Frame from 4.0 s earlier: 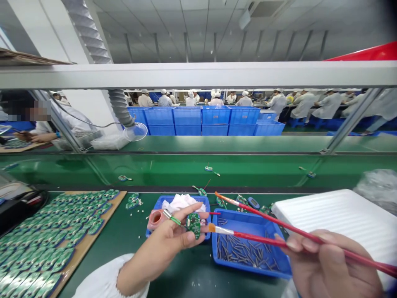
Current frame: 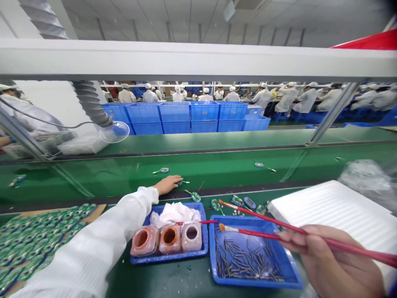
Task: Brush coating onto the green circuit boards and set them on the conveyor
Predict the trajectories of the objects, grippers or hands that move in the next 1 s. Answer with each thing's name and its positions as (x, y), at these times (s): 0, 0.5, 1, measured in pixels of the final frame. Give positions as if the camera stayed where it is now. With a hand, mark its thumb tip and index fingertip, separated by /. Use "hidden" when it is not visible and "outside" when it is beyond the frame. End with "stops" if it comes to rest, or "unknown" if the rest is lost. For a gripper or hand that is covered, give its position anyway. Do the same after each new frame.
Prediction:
green circuit board: (179, 181) (138, 172) (17, 199)
pair of red paintbrushes: (301, 236) (260, 247) (202, 237)
left hand: (181, 181)/(182, 177) (145, 172)/(141, 169) (25, 197)/(20, 197)
right hand: (305, 239)/(306, 236) (240, 243)/(237, 246) (189, 230)/(185, 236)

